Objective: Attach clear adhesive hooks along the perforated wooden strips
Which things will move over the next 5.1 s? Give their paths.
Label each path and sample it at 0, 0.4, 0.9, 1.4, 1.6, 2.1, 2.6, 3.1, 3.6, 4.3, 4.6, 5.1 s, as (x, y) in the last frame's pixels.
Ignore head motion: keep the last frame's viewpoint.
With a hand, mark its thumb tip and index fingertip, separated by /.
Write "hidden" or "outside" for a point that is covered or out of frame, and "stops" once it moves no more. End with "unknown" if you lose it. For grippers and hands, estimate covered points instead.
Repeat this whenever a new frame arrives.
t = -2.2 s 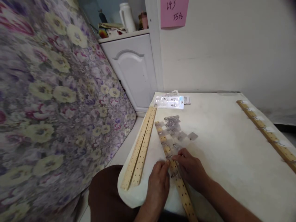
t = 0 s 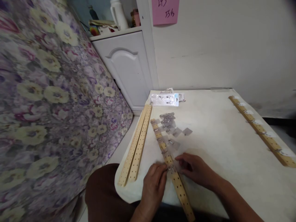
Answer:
right hand: (184, 171)/(177, 163) (183, 170)/(176, 163) (184, 170)/(176, 163) (183, 171)/(176, 163) (183, 170)/(176, 163) (182, 171)/(177, 163) (183, 171)/(178, 165) (184, 170)/(178, 164) (185, 171)/(178, 165) (179, 166)/(176, 162) (176, 168)/(171, 166) (176, 169)/(172, 166)

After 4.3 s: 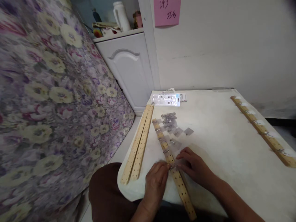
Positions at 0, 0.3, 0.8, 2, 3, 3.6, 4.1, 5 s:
clear adhesive hook: (189, 131) (189, 131) (189, 131) (191, 132) (187, 187) (192, 189) (196, 193) (188, 186)
left hand: (168, 171)/(172, 168) (168, 171)/(172, 168) (167, 170)/(171, 169) (165, 169)/(169, 163) (179, 186)/(177, 195) (183, 195)/(185, 201) (194, 191)/(191, 200) (180, 185)/(178, 195)
right hand: (181, 165)/(177, 161) (178, 167)/(173, 165) (177, 167)/(173, 165) (195, 134)/(194, 133) (200, 185)/(193, 184) (197, 186)/(194, 187) (196, 193)/(198, 192) (194, 183)/(193, 181)

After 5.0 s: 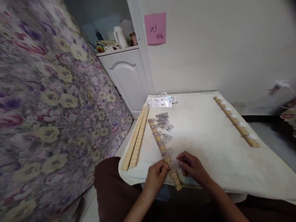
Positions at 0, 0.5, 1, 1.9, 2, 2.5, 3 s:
left hand: (168, 165)/(167, 173) (164, 168)/(167, 169) (161, 175)/(168, 166) stops

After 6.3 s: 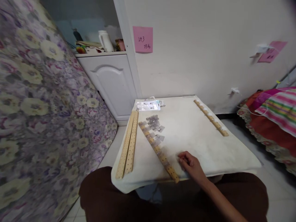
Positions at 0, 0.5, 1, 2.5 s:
right hand: (179, 159)/(179, 158) (190, 177)/(190, 184) (183, 177)/(180, 181) (169, 180)/(168, 182)

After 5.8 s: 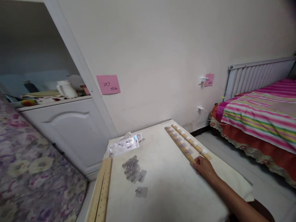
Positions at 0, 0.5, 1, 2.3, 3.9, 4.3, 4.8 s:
perforated wooden strip with hooks: (180, 144) (182, 146) (182, 151) stops
perforated wooden strip: (105, 194) (105, 194) (105, 194) outside outside outside outside
clear adhesive hook: (142, 192) (142, 192) (142, 192) (142, 192) (142, 192) (142, 197) (136, 195)
right hand: (193, 163)/(196, 165) (195, 165)/(196, 164) (202, 180)/(202, 177) (197, 186)/(198, 183) outside (146, 201)/(145, 194) (139, 192)/(139, 189)

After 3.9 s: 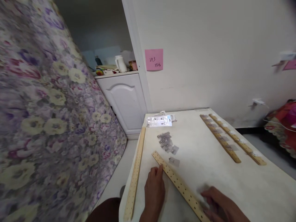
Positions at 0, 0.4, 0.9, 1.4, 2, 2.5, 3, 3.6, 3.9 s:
perforated wooden strip: (181, 187) (176, 183) stops
clear adhesive hook: (174, 162) (174, 161) (170, 157) (157, 155) stops
left hand: (159, 180)/(162, 166) (158, 178)/(161, 164) (156, 168)/(158, 161) (152, 165)/(153, 158) stops
right hand: (208, 208)/(202, 199) (177, 165)/(176, 160) (174, 156)/(173, 154) (161, 151)/(158, 149) (160, 152)/(157, 150) stops

